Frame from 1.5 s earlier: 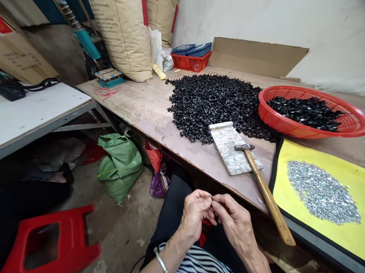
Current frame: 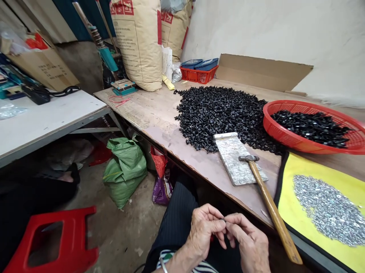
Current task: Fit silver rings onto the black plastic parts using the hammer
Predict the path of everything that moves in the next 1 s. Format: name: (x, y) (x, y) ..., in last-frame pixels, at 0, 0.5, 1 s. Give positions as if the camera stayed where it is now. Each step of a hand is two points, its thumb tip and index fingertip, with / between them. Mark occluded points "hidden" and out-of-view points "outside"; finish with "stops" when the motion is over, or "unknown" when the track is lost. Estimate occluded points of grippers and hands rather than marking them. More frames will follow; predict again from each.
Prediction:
small black plastic part: (223, 219) (224, 226) (231, 234)
left hand: (226, 223)/(222, 219) (226, 231)/(223, 226) (234, 241)/(229, 233)
right hand: (226, 223)/(226, 227) (228, 228)/(228, 235) (235, 234)/(234, 241)

